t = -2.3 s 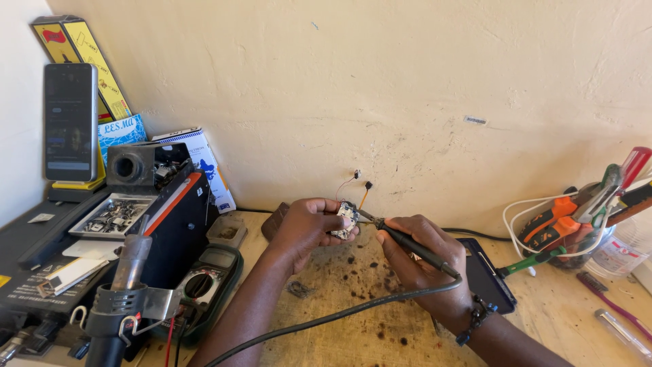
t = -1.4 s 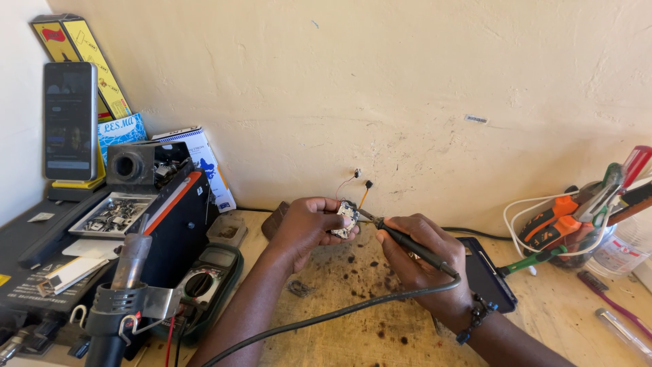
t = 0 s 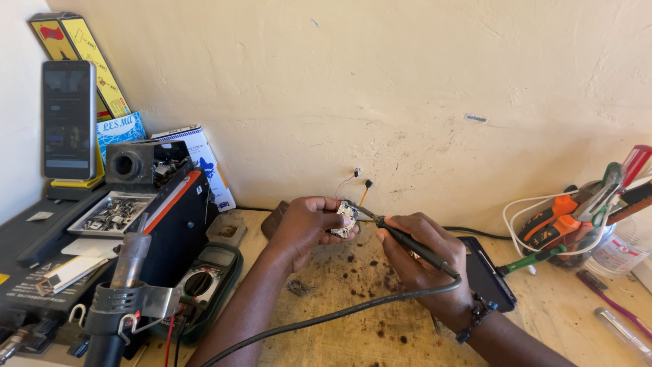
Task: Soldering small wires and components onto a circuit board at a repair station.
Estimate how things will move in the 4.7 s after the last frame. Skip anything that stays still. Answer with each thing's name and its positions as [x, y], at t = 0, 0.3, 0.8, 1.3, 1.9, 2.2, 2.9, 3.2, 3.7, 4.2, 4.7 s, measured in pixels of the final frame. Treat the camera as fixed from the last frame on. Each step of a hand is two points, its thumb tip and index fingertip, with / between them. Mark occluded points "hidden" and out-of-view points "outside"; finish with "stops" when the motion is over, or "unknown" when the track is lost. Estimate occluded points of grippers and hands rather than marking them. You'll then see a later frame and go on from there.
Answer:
black soldering iron: [405, 240] [403, 240] [405, 241] [413, 234] [339, 202] [338, 207] [336, 209] [335, 210] [396, 208] [417, 225] [426, 222]
small circuit board with wires: [344, 218] [344, 219] [344, 218] [349, 262] [340, 268] [340, 268] [340, 268] [340, 268] [340, 268] [346, 269] [351, 217]
brown sandpaper piece: [275, 220] [275, 220] [275, 220] [275, 220] [293, 233] [295, 236] [294, 234] [296, 234] [297, 236] [274, 223] [274, 223]
left hand: [347, 220]/[350, 212] [349, 219]/[349, 212] [349, 219]/[348, 211] [355, 265]/[357, 251] [276, 198]/[284, 205] [281, 224]/[286, 228] [277, 214]/[280, 227] [281, 215]/[283, 227] [288, 202]/[295, 216] [356, 281]/[339, 268] [360, 218]/[356, 214]
right hand: [382, 238]/[385, 221] [382, 238]/[382, 224] [382, 238]/[383, 224] [390, 231]/[395, 214] [323, 207]/[328, 205] [321, 215]/[328, 230] [318, 217]/[320, 218] [316, 219]/[321, 223] [370, 205]/[370, 201] [392, 220]/[395, 206] [406, 214]/[412, 200]

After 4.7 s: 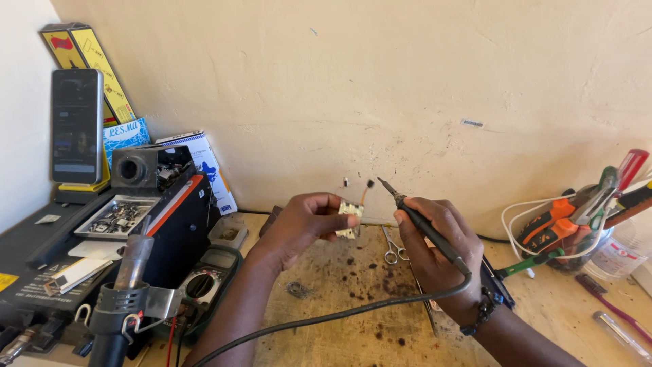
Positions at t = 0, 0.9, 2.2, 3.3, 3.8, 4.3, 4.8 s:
black soldering iron: [422, 224] [401, 240] [406, 239] [405, 240] stops
left hand: [358, 220]/[354, 217] [350, 211]/[345, 204] [356, 216]/[349, 220] stops
right hand: [402, 216]/[408, 203] [381, 238]/[385, 218] [383, 235]/[386, 220] [383, 236]/[388, 220] [381, 239]/[386, 221] stops

